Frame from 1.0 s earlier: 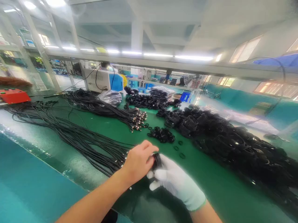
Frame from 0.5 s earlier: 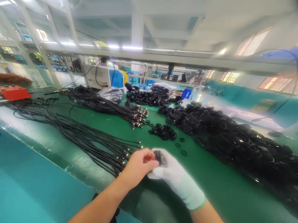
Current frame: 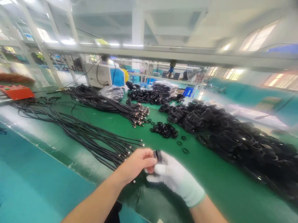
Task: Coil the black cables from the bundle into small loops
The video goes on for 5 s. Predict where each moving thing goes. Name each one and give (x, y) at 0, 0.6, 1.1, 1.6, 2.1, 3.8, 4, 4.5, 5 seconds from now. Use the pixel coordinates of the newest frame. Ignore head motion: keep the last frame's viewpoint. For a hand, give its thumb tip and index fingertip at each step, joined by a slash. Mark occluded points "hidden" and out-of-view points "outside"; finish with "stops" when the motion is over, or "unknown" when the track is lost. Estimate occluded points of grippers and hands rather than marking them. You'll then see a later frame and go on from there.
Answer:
coiled black cable: (157, 157) (154, 160) (158, 163) (154, 160) (161, 161) hidden hidden hidden hidden
long black cable with metal plug: hidden hidden hidden hidden hidden hidden (124, 139) (103, 126) (149, 132)
left hand: (157, 161)/(153, 165) (147, 155)/(155, 155) (152, 159)/(160, 149) (151, 160)/(158, 150) (146, 146)/(150, 144) (148, 151)/(148, 148) (121, 135)/(124, 136) (102, 124)/(102, 123) (138, 127)/(142, 119)
right hand: (154, 168)/(151, 157) (152, 171)/(147, 155) (162, 153)/(147, 161) (158, 158)/(149, 159) (175, 157)/(172, 145) (163, 112)/(166, 109) (138, 138)/(135, 133) (130, 155)/(137, 143) (157, 143)/(155, 152)

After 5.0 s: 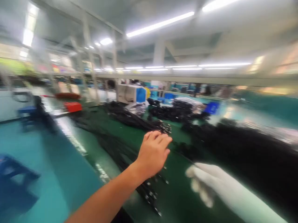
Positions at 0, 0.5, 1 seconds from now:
long black cable with metal plug: (181, 155) (208, 191) (211, 184)
left hand: (169, 149)/(174, 141) (203, 179)/(208, 189) unknown
right hand: (191, 169)/(188, 179) (209, 207)/(191, 212) (263, 172)/(266, 185)

